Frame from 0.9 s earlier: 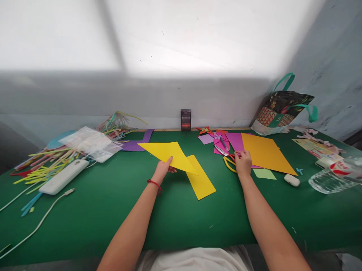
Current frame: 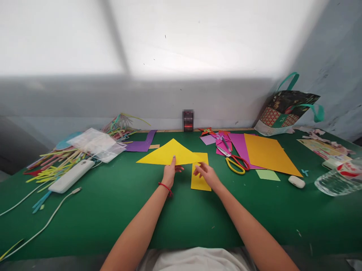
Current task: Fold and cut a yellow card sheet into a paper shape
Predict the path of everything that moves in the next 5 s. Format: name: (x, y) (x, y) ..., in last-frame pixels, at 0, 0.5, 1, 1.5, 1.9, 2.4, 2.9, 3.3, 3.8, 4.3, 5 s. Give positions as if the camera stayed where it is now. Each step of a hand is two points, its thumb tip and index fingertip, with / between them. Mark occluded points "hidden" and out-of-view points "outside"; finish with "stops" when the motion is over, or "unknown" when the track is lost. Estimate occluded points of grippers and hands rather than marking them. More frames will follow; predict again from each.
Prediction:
yellow folded card triangle: (172, 154) (185, 158) (192, 155) (173, 151) (175, 150) (190, 154) (187, 153) (186, 153) (188, 154) (193, 156) (201, 161)
yellow rectangular card strip: (201, 172) (200, 176) (200, 176) (205, 164) (215, 154) stops
left hand: (176, 156)/(180, 160) (191, 162)/(189, 177) (178, 155)/(180, 168) (163, 151)/(168, 162) (164, 151)/(170, 162) (181, 157)/(184, 169) (176, 155)/(182, 167) (175, 154)/(180, 165) (177, 155)/(181, 167) (187, 161)/(187, 174) (193, 168)/(192, 180)
right hand: (196, 165)/(194, 166) (196, 163)/(196, 180) (202, 160)/(201, 176) (195, 181)/(194, 168) (210, 162)/(208, 157) (204, 160)/(201, 173) (211, 156)/(207, 168) (215, 154)/(210, 158) (210, 156)/(206, 169) (201, 162)/(200, 174) (197, 168)/(198, 179)

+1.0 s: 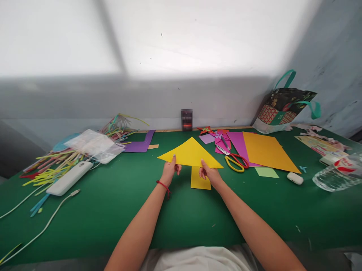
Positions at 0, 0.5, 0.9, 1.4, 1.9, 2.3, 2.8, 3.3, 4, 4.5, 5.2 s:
yellow folded card triangle: (191, 154) (172, 150) (174, 149) (189, 153) (187, 152) (185, 153) (187, 153) (192, 155) (200, 159) (202, 158) (204, 157)
yellow rectangular card strip: (200, 176) (205, 163) (215, 152) stops
left hand: (177, 154)/(180, 167) (162, 151)/(168, 161) (163, 151)/(169, 161) (181, 156)/(183, 168) (176, 154)/(181, 167) (174, 153)/(179, 165) (176, 154)/(181, 166) (186, 160)/(187, 173) (192, 167)/(192, 179) (185, 157)/(188, 173) (170, 153)/(183, 155)
right hand: (201, 159)/(201, 175) (195, 180)/(193, 167) (210, 160)/(208, 156) (203, 158)/(201, 171) (211, 154)/(207, 167) (214, 152)/(209, 157) (210, 154)/(206, 167) (200, 161)/(199, 173) (196, 167)/(198, 177) (197, 167)/(199, 177) (198, 165)/(200, 176)

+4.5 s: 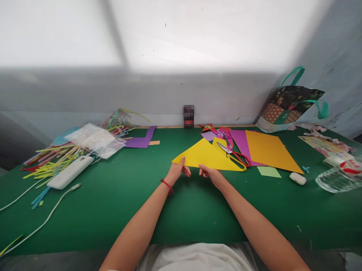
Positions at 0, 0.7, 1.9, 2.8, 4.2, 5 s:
yellow folded card triangle: (204, 156) (206, 154) (208, 153) (208, 154) (205, 154) (191, 153)
left hand: (187, 154)/(189, 170) (172, 150)/(184, 152) (174, 150)/(184, 163) (177, 150)/(184, 154) (186, 156)/(189, 170) (187, 156)/(197, 171)
right hand: (199, 164)/(200, 174) (200, 163)/(202, 173) (202, 161)/(203, 172) (202, 161)/(203, 172) (202, 160)/(203, 171) (205, 157)/(204, 169)

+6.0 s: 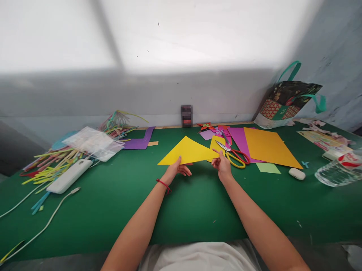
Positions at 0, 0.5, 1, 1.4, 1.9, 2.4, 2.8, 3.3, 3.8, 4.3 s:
yellow folded card triangle: (187, 152) (186, 152) (189, 150) (189, 155) (190, 152) (195, 159) (195, 157) (192, 153) (196, 157) (194, 153)
left hand: (182, 155)/(193, 166) (181, 155)/(192, 166) (183, 155)/(191, 170) (172, 151)/(186, 153) (184, 156)/(184, 156) (189, 162)/(189, 162) (189, 162)/(188, 162) (186, 159)/(185, 160) (190, 162)/(189, 163) (187, 160)/(186, 161)
right hand: (219, 148)/(211, 150) (219, 149)/(213, 151) (205, 154)/(205, 165) (200, 165)/(196, 157) (197, 168)/(195, 152) (197, 163)/(198, 168) (197, 163)/(198, 170) (196, 164)/(195, 168) (195, 164)/(195, 170) (197, 163)/(198, 171)

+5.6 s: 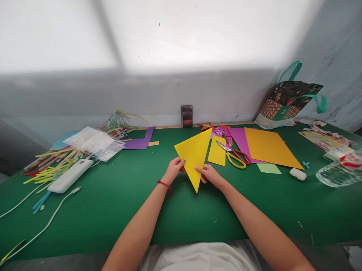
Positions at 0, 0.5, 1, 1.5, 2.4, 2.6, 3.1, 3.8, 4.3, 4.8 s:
yellow folded card triangle: (195, 154) (194, 153) (192, 153) (194, 153) (192, 152) (190, 150) (187, 149) (191, 151) stops
left hand: (188, 159)/(187, 161) (187, 159)/(186, 161) (186, 158)/(185, 161) (187, 159)/(186, 161) (185, 158)/(184, 159) (184, 157)/(183, 159) (182, 155)/(181, 157) (185, 157)/(184, 159) (186, 157)/(184, 159) (188, 160)/(186, 161)
right hand: (195, 166)/(199, 177) (198, 163)/(198, 175) (196, 162)/(198, 171) (197, 163)/(199, 169) (193, 169)/(194, 174) (191, 173)/(193, 176) stops

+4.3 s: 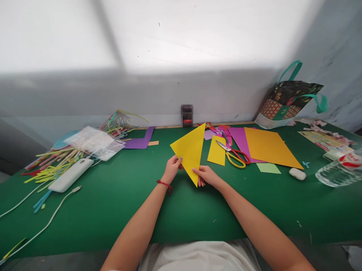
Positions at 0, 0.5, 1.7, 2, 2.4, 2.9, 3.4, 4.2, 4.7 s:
right hand: (192, 169)/(195, 175) (191, 171)/(193, 177) (192, 169)/(194, 177) (191, 171)/(188, 178) (191, 170)/(192, 181) (189, 172)/(196, 180) (190, 172)/(195, 180) (194, 166)/(200, 182) (189, 173)/(199, 186)

